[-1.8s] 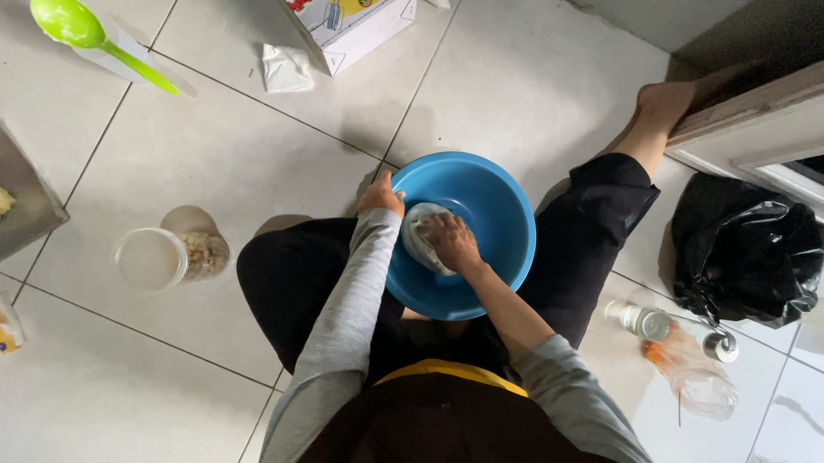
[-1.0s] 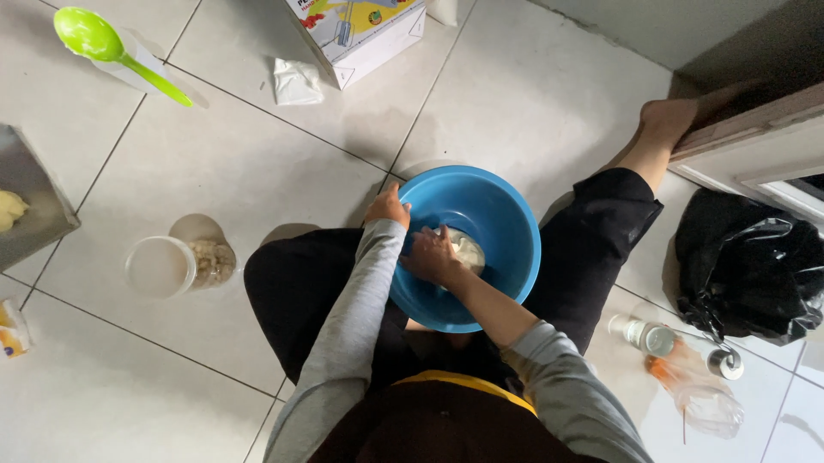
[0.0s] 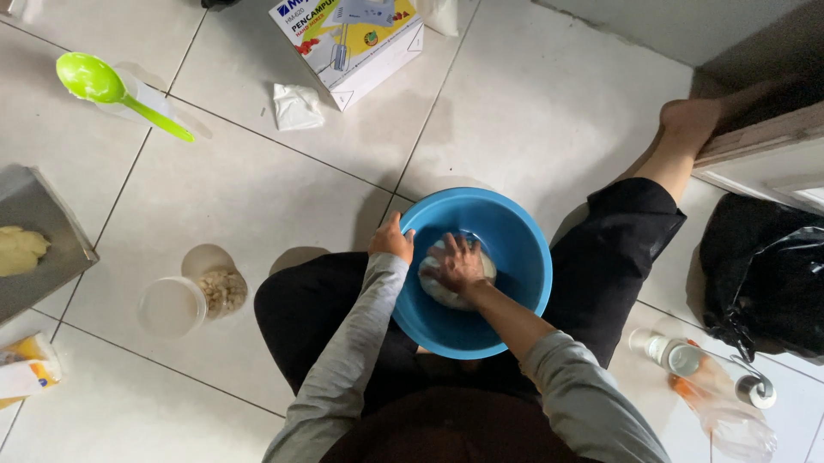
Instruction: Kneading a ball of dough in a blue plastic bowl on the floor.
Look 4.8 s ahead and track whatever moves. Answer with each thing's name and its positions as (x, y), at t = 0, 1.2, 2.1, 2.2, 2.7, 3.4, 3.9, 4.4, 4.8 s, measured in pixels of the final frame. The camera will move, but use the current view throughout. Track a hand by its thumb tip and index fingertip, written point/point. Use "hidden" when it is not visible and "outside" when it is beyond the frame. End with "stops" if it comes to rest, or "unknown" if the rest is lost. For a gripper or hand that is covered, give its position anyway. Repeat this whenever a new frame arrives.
ball of dough: (456, 274) (460, 296) (448, 270) (451, 273) (446, 275) (469, 288) (462, 256) (451, 251) (454, 253)
blue plastic bowl: (469, 273) (466, 270) (460, 258) (460, 260) (464, 259) (465, 254) (463, 262) (464, 266) (470, 267)
left hand: (411, 231)/(395, 216) (402, 236)/(389, 231) (400, 233)/(376, 220) (407, 222)/(383, 208) (404, 219)/(386, 205) (401, 220)/(384, 204) (413, 211)/(394, 198) (416, 210)/(400, 198) (418, 215)/(401, 199)
right hand: (423, 272)/(433, 253) (451, 318)/(454, 307) (472, 275)/(465, 253) (495, 272)/(498, 252) (447, 272)/(467, 247) (481, 290)/(487, 263) (443, 274)/(448, 269) (413, 250)/(407, 236) (411, 245)/(416, 240)

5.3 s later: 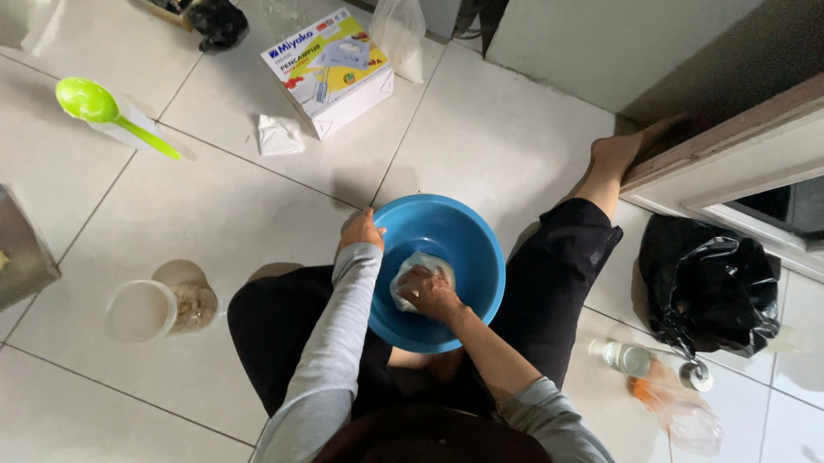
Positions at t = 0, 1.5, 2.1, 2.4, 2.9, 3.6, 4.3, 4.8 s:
ball of dough: (422, 280) (410, 274) (395, 291) (400, 290) (407, 294) (409, 303) (430, 234) (414, 249)
left hand: (384, 228)/(368, 210) (371, 231)/(356, 218) (368, 233)/(353, 222) (370, 236)/(357, 226) (373, 237)/(358, 228) (371, 235)/(354, 223) (365, 235)/(350, 226) (370, 237)/(357, 233)
right hand: (399, 290)/(399, 289) (432, 274)/(427, 269) (369, 269)/(382, 257) (374, 310)/(389, 313) (398, 313)/(393, 282) (400, 311)/(403, 288) (415, 264)/(422, 238) (437, 273)/(429, 268)

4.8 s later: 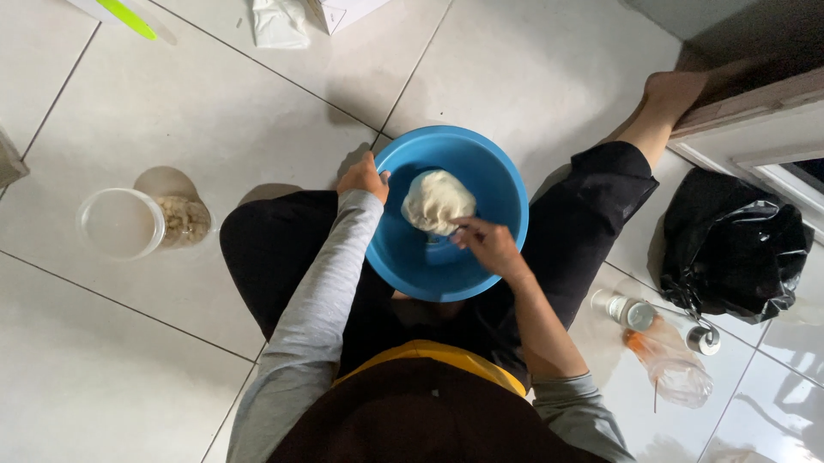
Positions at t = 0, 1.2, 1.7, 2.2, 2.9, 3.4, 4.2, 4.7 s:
ball of dough: (438, 203) (423, 249) (423, 233) (424, 257) (443, 198) (432, 210) (423, 242) (425, 251)
right hand: (459, 230)/(450, 223) (400, 265)/(396, 239) (393, 202)/(407, 202) (399, 254)/(410, 239) (415, 233)/(420, 210) (436, 251)/(427, 235) (394, 254)/(402, 243) (401, 273)/(406, 248)

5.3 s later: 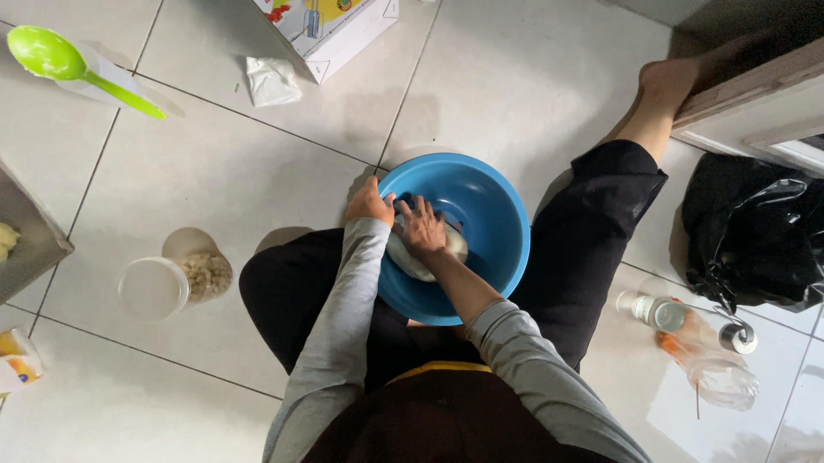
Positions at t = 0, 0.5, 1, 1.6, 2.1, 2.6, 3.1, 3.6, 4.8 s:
ball of dough: (427, 248) (431, 263) (445, 274) (439, 229) (438, 237) (426, 212) (422, 245) (452, 245) (447, 216)
right hand: (390, 225)/(400, 209) (405, 265)/(409, 249) (451, 283)/(458, 264) (460, 241)/(472, 232) (467, 230)/(486, 197) (410, 185)/(423, 181) (390, 270)/(397, 253) (462, 248)/(469, 227) (442, 194)/(461, 182)

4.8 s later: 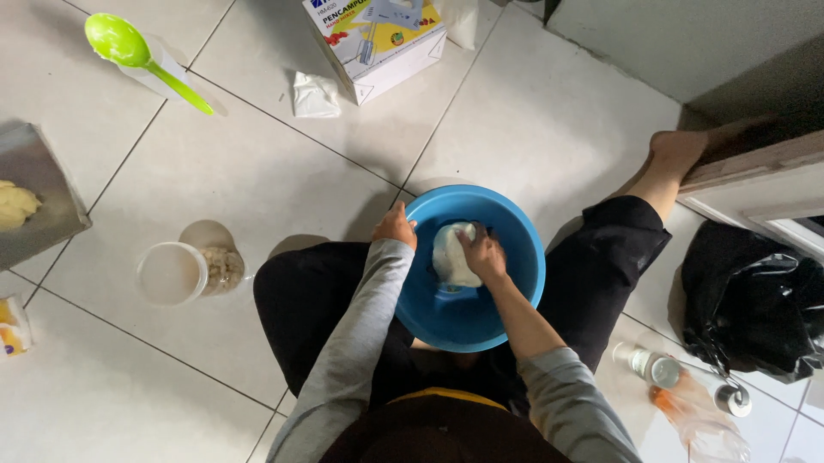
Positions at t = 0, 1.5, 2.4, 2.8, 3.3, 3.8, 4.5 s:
ball of dough: (458, 255) (457, 265) (436, 294) (437, 267) (436, 280) (452, 299) (447, 259)
right hand: (456, 234)/(474, 225) (460, 293)/(452, 285) (428, 309)/(442, 289) (425, 246)/(439, 229) (422, 261)/(444, 255) (457, 286)/(462, 285) (443, 319)/(431, 299)

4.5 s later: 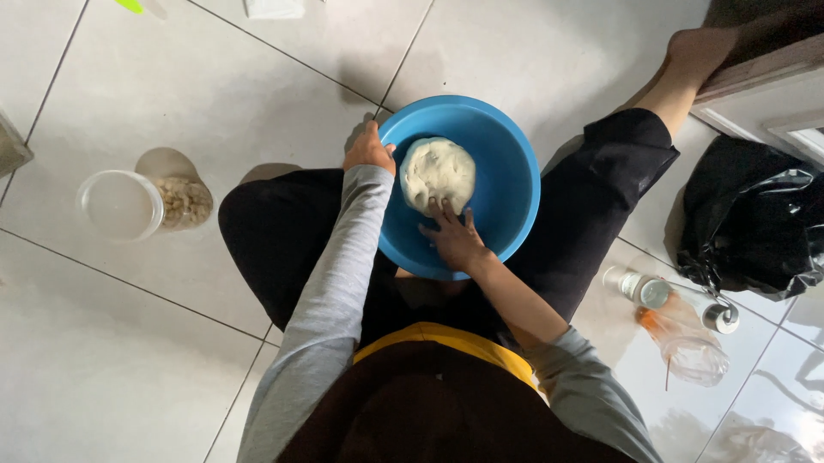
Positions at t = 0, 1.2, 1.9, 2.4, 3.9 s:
ball of dough: (436, 177) (451, 192) (436, 219) (479, 195) (451, 187)
blue plastic bowl: (456, 188) (462, 187) (459, 190) (464, 193) (474, 188)
left hand: (391, 145)/(373, 128) (401, 146)/(378, 135) (399, 147)/(378, 132) (403, 148)/(383, 132) (415, 136)/(392, 118)
right hand: (434, 242)/(421, 222) (459, 180)/(474, 162) (408, 237)/(425, 226) (489, 175)/(494, 161) (430, 150)/(443, 148)

